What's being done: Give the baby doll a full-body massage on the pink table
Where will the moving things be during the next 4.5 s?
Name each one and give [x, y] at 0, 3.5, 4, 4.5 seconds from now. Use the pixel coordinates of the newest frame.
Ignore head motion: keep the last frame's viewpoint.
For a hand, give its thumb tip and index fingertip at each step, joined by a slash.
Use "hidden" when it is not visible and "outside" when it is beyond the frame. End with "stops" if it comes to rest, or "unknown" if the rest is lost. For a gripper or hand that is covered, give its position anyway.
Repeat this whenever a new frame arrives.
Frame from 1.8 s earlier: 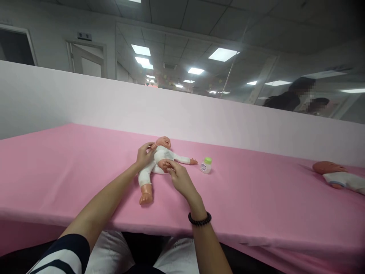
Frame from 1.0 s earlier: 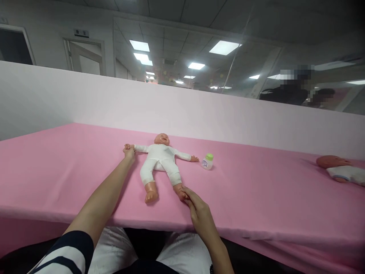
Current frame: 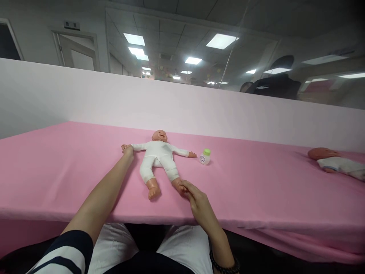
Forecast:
left hand: [135, 140]/[133, 141] [134, 147]/[128, 147] [135, 145]/[130, 144] [135, 142]/[132, 142]

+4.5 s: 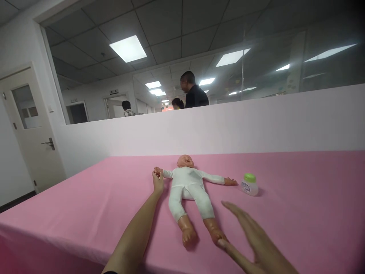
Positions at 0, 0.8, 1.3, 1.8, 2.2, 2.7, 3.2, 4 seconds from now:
left hand: [161, 172]/[158, 172] [176, 179]/[179, 173] unknown
right hand: [227, 242]/[228, 209] [196, 193]/[188, 184] [220, 229]/[216, 213] [214, 212]/[202, 198] [201, 201]/[189, 191] [234, 239]/[219, 224] [198, 201]/[185, 191] [233, 234]/[220, 218]

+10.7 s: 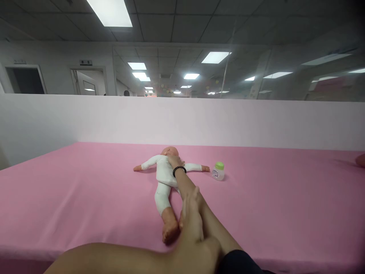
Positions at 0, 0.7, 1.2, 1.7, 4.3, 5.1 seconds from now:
left hand: [213, 240]/[197, 190] [164, 158]/[165, 155] [167, 162]/[168, 163] [166, 162]/[166, 166] unknown

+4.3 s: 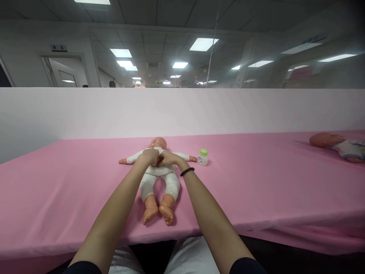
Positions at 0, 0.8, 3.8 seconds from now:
right hand: [158, 166]/[155, 165] [160, 170]/[158, 168] [157, 154]/[159, 153]

